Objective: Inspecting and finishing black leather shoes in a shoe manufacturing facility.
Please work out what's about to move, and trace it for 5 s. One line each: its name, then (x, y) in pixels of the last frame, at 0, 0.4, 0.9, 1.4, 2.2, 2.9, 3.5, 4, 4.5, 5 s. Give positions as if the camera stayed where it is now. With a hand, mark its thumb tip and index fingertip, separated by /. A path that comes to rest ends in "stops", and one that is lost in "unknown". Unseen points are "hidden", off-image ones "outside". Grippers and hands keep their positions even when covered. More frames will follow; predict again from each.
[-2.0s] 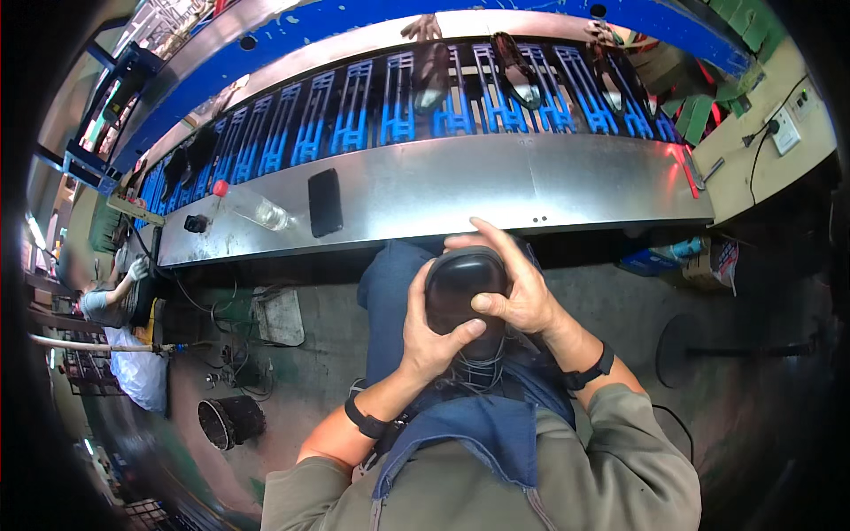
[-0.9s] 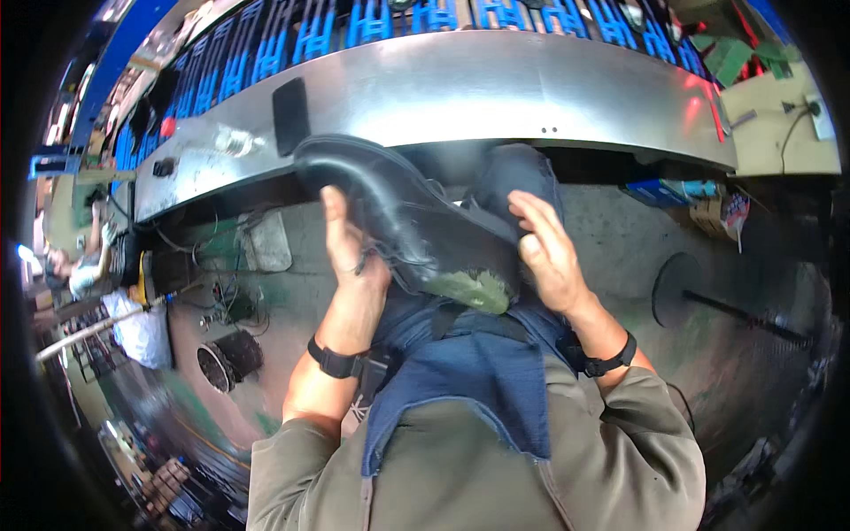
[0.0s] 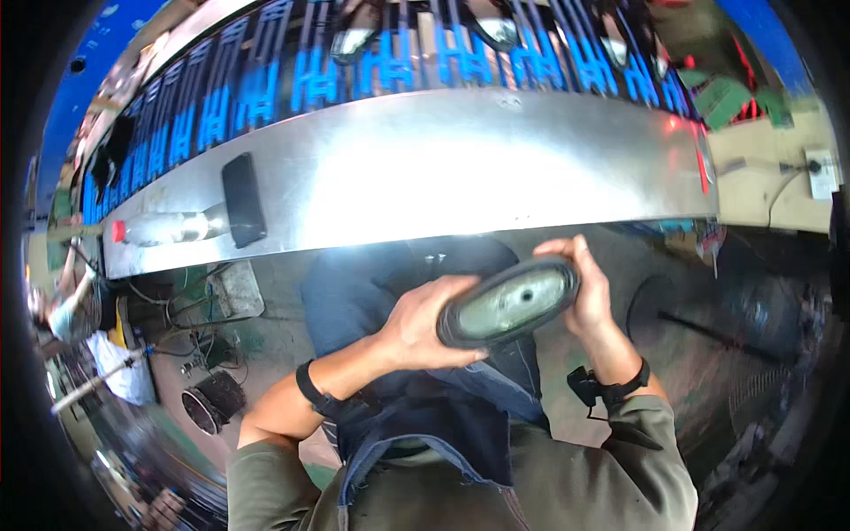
black leather shoe: (509, 303) (232, 83) (208, 90) (208, 90) (208, 90) (208, 90) (208, 90) (208, 90) hidden hidden
black leather lace-up shoe: (356, 29) outside (344, 0) (637, 224) (609, 171) outside (464, 482) outside outside outside
black rubber sole: hidden hidden hidden hidden hidden (356, 365) (336, 411) (370, 487) (383, 485) (394, 508)
left hand: (476, 353)/(475, 279) (238, 60)/(231, 67) (270, 131)/(254, 96) (722, 100)/(756, 33) unknown
right hand: (580, 237)/(537, 248) (340, 58)/(363, 31) (401, 41)/(405, 25) (570, 232)/(592, 200) (541, 199)/(563, 171) (556, 356)/(559, 302) (545, 377)/(490, 366) (474, 451)/(422, 397) (477, 437)/(428, 393) (481, 437)/(435, 399)

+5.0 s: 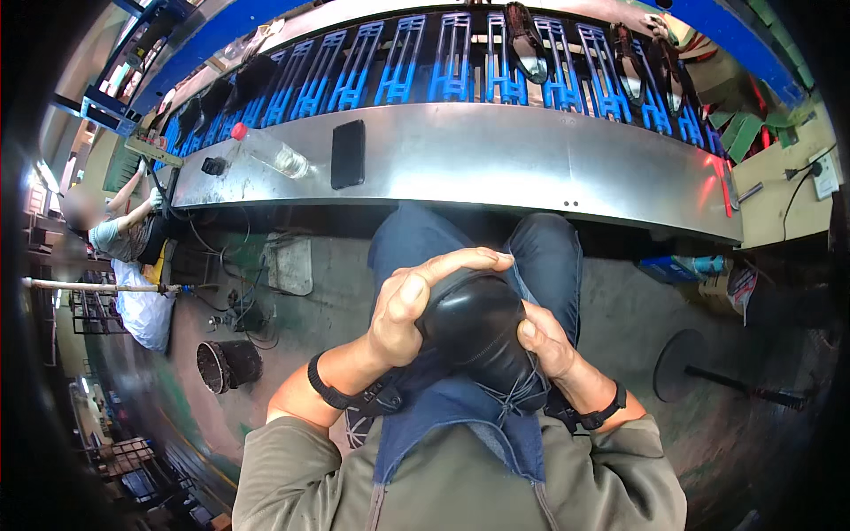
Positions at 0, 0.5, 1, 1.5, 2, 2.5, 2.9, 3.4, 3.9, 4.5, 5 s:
black leather lace-up shoe: (483, 335) (491, 335) (532, 307) (542, 310) (427, 276) (428, 293) (439, 293) (419, 251) (482, 229) (490, 201) (488, 248)
black rubber sole: (452, 279) (492, 275) (510, 263) (525, 262) (465, 227) (455, 247) (486, 285) (417, 367) (479, 275) (480, 182) (478, 225)
left hand: (413, 274)/(491, 258) (484, 346)/(480, 269) (525, 329)/(496, 240) (534, 325)/(526, 230) (405, 238)/(434, 224) (409, 255)/(439, 241) (401, 229)/(453, 243) (395, 253)/(409, 230) (487, 310)/(466, 256) (484, 234)/(472, 203) (488, 301)/(499, 208)
right hand: (521, 324)/(483, 305) (525, 328)/(482, 305) (563, 290)/(511, 285) (563, 276)/(506, 280) (466, 328)/(489, 289) (434, 303)/(462, 233) (483, 356)/(494, 300) (400, 294)/(382, 182) (486, 237)/(500, 193) (497, 235)/(509, 205) (502, 283)/(478, 246)

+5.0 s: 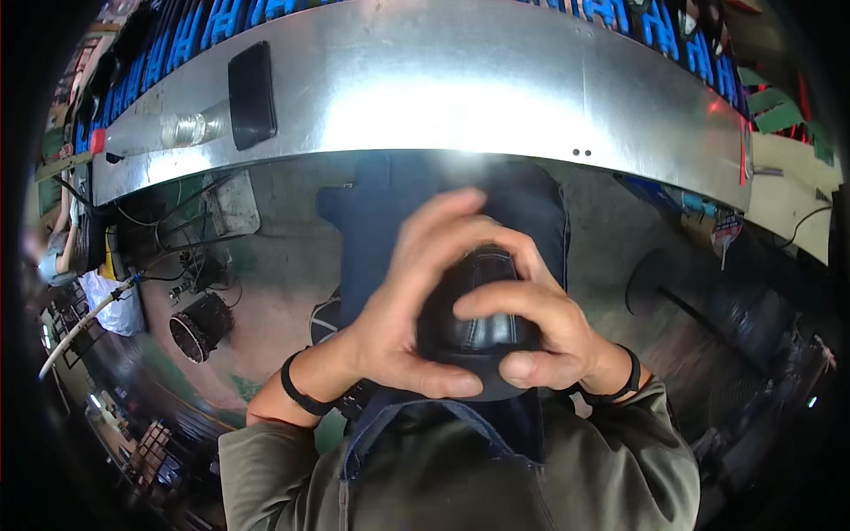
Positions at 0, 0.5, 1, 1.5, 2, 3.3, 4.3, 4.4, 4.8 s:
black leather lace-up shoe: (478, 305) (527, 375) (485, 455) (463, 446) (455, 381) (472, 293) (531, 126) (445, 57) outside
black rubber sole: (478, 374) (507, 368) (426, 385) (401, 386) (511, 278) hidden (551, 174) (485, 86) hidden
left hand: (479, 385)/(495, 228) (485, 381)/(471, 274) (476, 434)/(375, 229) (449, 390)/(331, 251) (438, 350)/(414, 234) (467, 267)/(441, 208) (481, 168)/(480, 99) (414, 72)/(417, 59) outside
right hand: (501, 372)/(461, 301) (613, 363)/(528, 321) (540, 425)/(507, 289) (487, 445)/(501, 303) (457, 347)/(502, 247) (484, 216)/(517, 147) (652, 105)/(589, 92) (591, 31)/(553, 32) outside

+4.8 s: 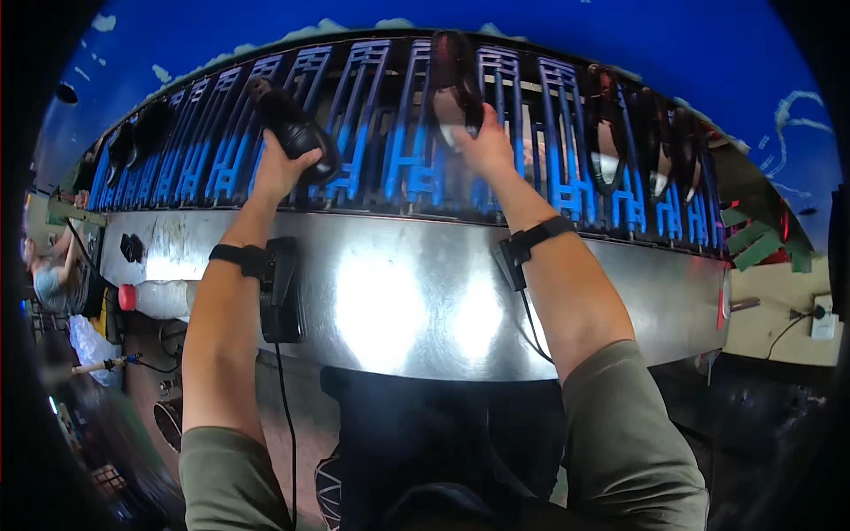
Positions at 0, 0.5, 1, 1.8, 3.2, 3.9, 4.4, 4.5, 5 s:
black leather lace-up shoe: (292, 129) (258, 131) stops
black leather lace-up shoe: (454, 86) (574, 350) (562, 375) outside outside outside outside outside outside
black rubber sole: hidden hidden hidden (408, 466) outside outside outside outside outside
left hand: (316, 153)/(283, 127) (788, 270)/(829, 254) unknown
right hand: (451, 131)/(486, 104) (605, 348)/(592, 326) (545, 372)/(576, 354) (526, 510)/(536, 482) outside outside/(428, 526) outside/(433, 528) outside/(435, 527) outside/(466, 512)

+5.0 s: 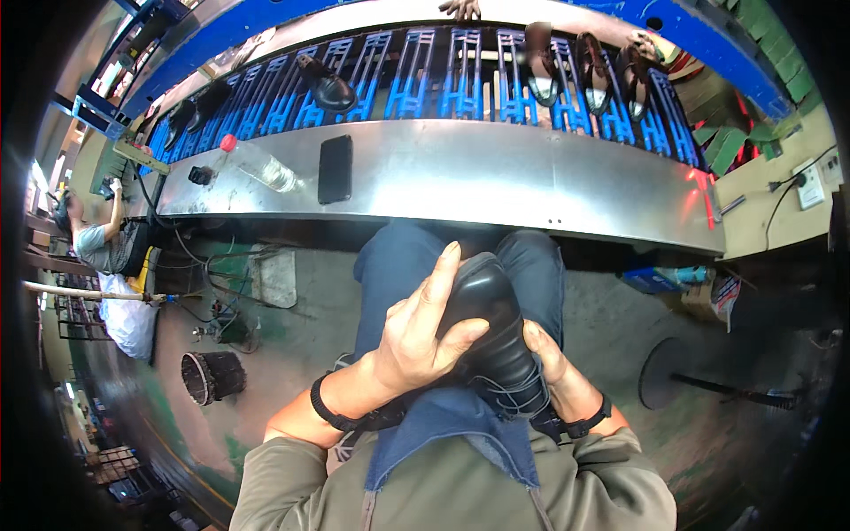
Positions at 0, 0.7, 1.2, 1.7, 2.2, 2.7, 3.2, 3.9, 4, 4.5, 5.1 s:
black leather lace-up shoe: (494, 332) (512, 327) (421, 294) (416, 337) (470, 361) (465, 373) (451, 359) (442, 345) (448, 335) (496, 243) (486, 206)
black rubber sole: (467, 265) (513, 266) (440, 186) (467, 284) (515, 363) (508, 370) (482, 330) (458, 304) (475, 307) (481, 300) (478, 270)
left hand: (486, 328)/(444, 243) (497, 306)/(494, 245) (464, 286)/(427, 216) (409, 297)/(446, 247) (473, 304)/(441, 208) (463, 303)/(444, 223) (435, 284)/(424, 218) (394, 262)/(434, 258) (417, 247)/(444, 255) (453, 293)/(454, 248) (482, 270)/(468, 238)
right hand: (528, 324)/(477, 320) (558, 290)/(505, 291) (484, 310)/(469, 275) (445, 297)/(467, 254) (473, 273)/(469, 239) (465, 299)/(477, 281) (476, 318)/(456, 262) (490, 381)/(474, 341) (493, 372)/(470, 339) (466, 260)/(481, 199) (496, 268)/(503, 234)

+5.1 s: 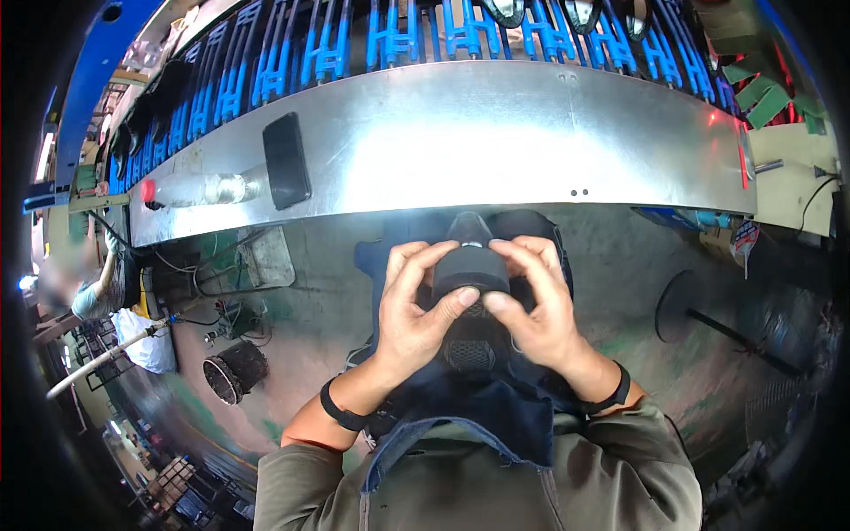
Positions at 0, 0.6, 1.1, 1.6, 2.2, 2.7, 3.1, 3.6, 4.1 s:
black leather lace-up shoe: (469, 242) (489, 233) (508, 328) (444, 339) (559, 346) (545, 259) (285, 47) (275, 53) (275, 53)
black rubber sole: (470, 299) (477, 266) (497, 383) (481, 285) (582, 316) (593, 278) hidden hidden hidden
black leather lace-up shoe: (505, 11) (505, 11) (505, 11) (505, 11) (505, 11) (505, 11) outside (559, 72) (590, 116)
left hand: (476, 296)/(452, 250) (483, 269)/(440, 214) (486, 380)/(464, 289) (441, 338)/(439, 278) (508, 376)/(539, 322) (529, 290)/(514, 210) (292, 36)/(267, 34) (444, 56)/outside unknown
right hand: (494, 293)/(501, 243) (495, 236)/(483, 211) (554, 337)/(519, 322) (463, 326)/(477, 261) (625, 311)/(596, 313) (641, 184)/(592, 182) (462, 3)/outside (623, 86)/(589, 92) (602, 171)/(629, 154)

